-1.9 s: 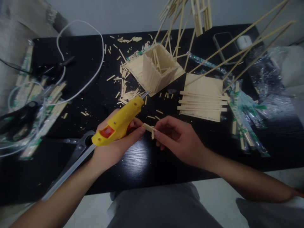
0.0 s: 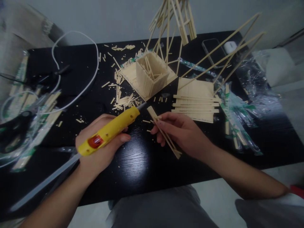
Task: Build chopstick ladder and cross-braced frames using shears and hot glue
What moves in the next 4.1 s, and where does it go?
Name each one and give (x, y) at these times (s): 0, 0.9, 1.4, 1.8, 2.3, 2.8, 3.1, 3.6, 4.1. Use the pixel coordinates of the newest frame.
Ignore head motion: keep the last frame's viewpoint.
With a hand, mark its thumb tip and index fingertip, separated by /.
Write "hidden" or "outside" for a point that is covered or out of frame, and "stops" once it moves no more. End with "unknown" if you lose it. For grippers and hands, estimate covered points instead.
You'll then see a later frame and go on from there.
yellow hot glue gun: (109, 131) (115, 129) (111, 130) (112, 133) (120, 136) (122, 137) stops
left hand: (129, 131)/(126, 128) (132, 130)/(127, 127) (130, 130)/(126, 127) (131, 136)/(127, 129) (133, 141)/(127, 136) (136, 141)/(128, 138) (134, 140)/(129, 139) (135, 139)/(127, 141) (133, 139)/(126, 141)
right hand: (154, 122)/(155, 125) (154, 129)/(152, 137) (153, 131)/(151, 136) (155, 132)/(149, 130) (155, 121)/(150, 132) (154, 121)/(151, 132) (154, 122)/(152, 132) (155, 121)/(154, 135) (153, 124)/(157, 141)

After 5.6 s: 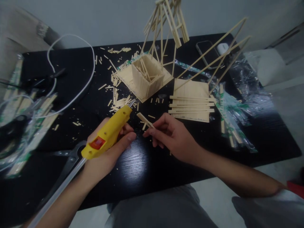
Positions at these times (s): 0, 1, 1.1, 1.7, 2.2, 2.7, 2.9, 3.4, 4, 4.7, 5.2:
yellow hot glue gun: (108, 132) (109, 125) (109, 126) (107, 127) (107, 127) (107, 127) (107, 127) (107, 127) (107, 127) (105, 126) (103, 124)
narrow chopstick frame with two short pegs: (152, 127) (151, 137) (150, 137) (149, 138) (149, 138) (149, 138) (149, 138) (149, 138) (149, 138) (151, 133) (154, 140)
left hand: (135, 133)/(128, 131) (139, 138)/(123, 132) (139, 139)/(124, 133) (139, 138)/(121, 133) (139, 138)/(121, 133) (139, 137)/(121, 133) (139, 137)/(122, 133) (139, 138)/(121, 132) (139, 137)/(121, 132) (136, 135)/(120, 130) (132, 128)/(120, 126)
right hand: (145, 130)/(155, 130) (144, 145)/(142, 137) (144, 146)/(141, 137) (144, 145)/(139, 138) (143, 145)/(138, 138) (144, 145)/(139, 137) (144, 145)/(139, 137) (144, 145)/(139, 137) (144, 145)/(139, 137) (146, 141)/(146, 131) (143, 136)/(146, 131)

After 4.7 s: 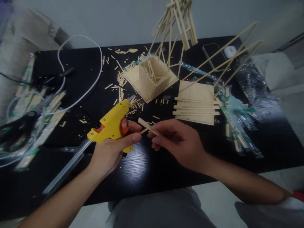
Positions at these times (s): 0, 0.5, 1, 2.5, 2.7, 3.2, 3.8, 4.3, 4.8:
yellow hot glue gun: (112, 124) (110, 122) (111, 122) (112, 121) (112, 121) (109, 119) (108, 118) (111, 120) (97, 107)
narrow chopstick frame with two short pegs: (157, 133) (160, 140) (157, 145) (152, 157) (151, 161) (148, 159) (145, 156) (148, 157) (159, 132)
left hand: (142, 135)/(126, 129) (138, 127)/(126, 125) (139, 127)/(129, 126) (139, 131)/(125, 127) (137, 130)/(125, 125) (137, 127)/(125, 124) (137, 123)/(124, 121) (139, 128)/(126, 123) (114, 116)/(99, 110)
right hand: (151, 141)/(152, 131) (149, 136)/(151, 131) (146, 141)/(148, 140) (150, 135)/(149, 144) (151, 129)/(151, 142) (151, 128)/(153, 131) (157, 119)/(157, 115) (144, 157)/(141, 152) (153, 127)/(154, 127)

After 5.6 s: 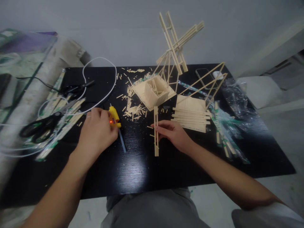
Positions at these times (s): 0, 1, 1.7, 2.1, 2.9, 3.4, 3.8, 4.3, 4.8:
yellow hot glue gun: (114, 116) (110, 122) stops
narrow chopstick frame with two short pegs: (156, 132) (145, 138) (145, 140) (144, 139) (145, 141) stops
narrow slotted chopstick frame: (191, 122) (191, 122) (179, 125) (159, 137) (154, 138) stops
left hand: (115, 124)/(112, 116) (146, 127)/(145, 130) (145, 128)/(144, 131) (147, 129)/(144, 132) (152, 134)/(145, 133) (152, 134)/(146, 134) stops
right hand: (153, 128)/(151, 127) (168, 122)/(168, 120) (183, 122)/(183, 124) (153, 130)/(161, 128) (152, 135)/(157, 129) (152, 136)/(156, 129) (151, 138)/(156, 130) (151, 139)/(155, 131) (151, 140)/(155, 131)

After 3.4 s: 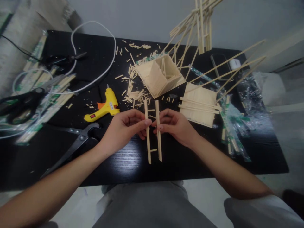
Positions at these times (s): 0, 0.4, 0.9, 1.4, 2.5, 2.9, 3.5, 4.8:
narrow slotted chopstick frame: (159, 131) (158, 131) (157, 131) (156, 131) (156, 128) (155, 126) stops
left hand: (157, 125)/(149, 124) (157, 125)/(149, 125) (157, 125)/(150, 125) (155, 123)/(150, 126) (155, 123)/(150, 126) (156, 124)/(151, 127) (156, 124)/(152, 126) (150, 118)/(151, 120)
right hand: (156, 127)/(160, 120) (155, 129)/(160, 121) (154, 130)/(159, 122) (154, 132)/(160, 121) (155, 130)/(159, 123) (153, 131)/(159, 124) (153, 131)/(159, 124) (153, 132)/(156, 111)

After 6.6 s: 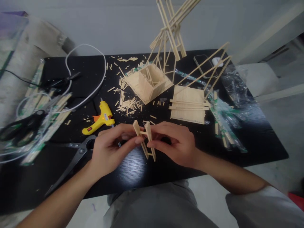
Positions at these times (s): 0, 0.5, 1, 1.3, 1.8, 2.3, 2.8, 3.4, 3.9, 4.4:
narrow chopstick frame with two short pegs: (142, 139) (144, 143) (145, 145) (146, 147) (146, 150) (146, 150) (147, 149) (147, 146) (144, 141) (134, 131)
narrow slotted chopstick frame: (151, 141) (152, 145) (154, 146) (154, 147) (154, 149) (154, 147) (155, 147) (156, 144) (153, 137) (142, 127)
left hand: (142, 138)/(142, 132) (146, 132)/(146, 131) (145, 131)/(148, 131) (145, 132)/(147, 134) (145, 134)/(146, 136) (144, 132)/(146, 133) (146, 132)/(146, 132) (144, 133)/(146, 130) (141, 126)/(142, 125) (131, 116)/(129, 117)
right hand: (147, 147)/(141, 131) (149, 136)/(148, 128) (151, 129)/(148, 127) (151, 129)/(148, 127) (151, 130)/(148, 129) (151, 129)/(149, 128) (150, 128)/(149, 128) (151, 127)/(150, 126) (150, 124)/(148, 126) (145, 135)/(143, 133)

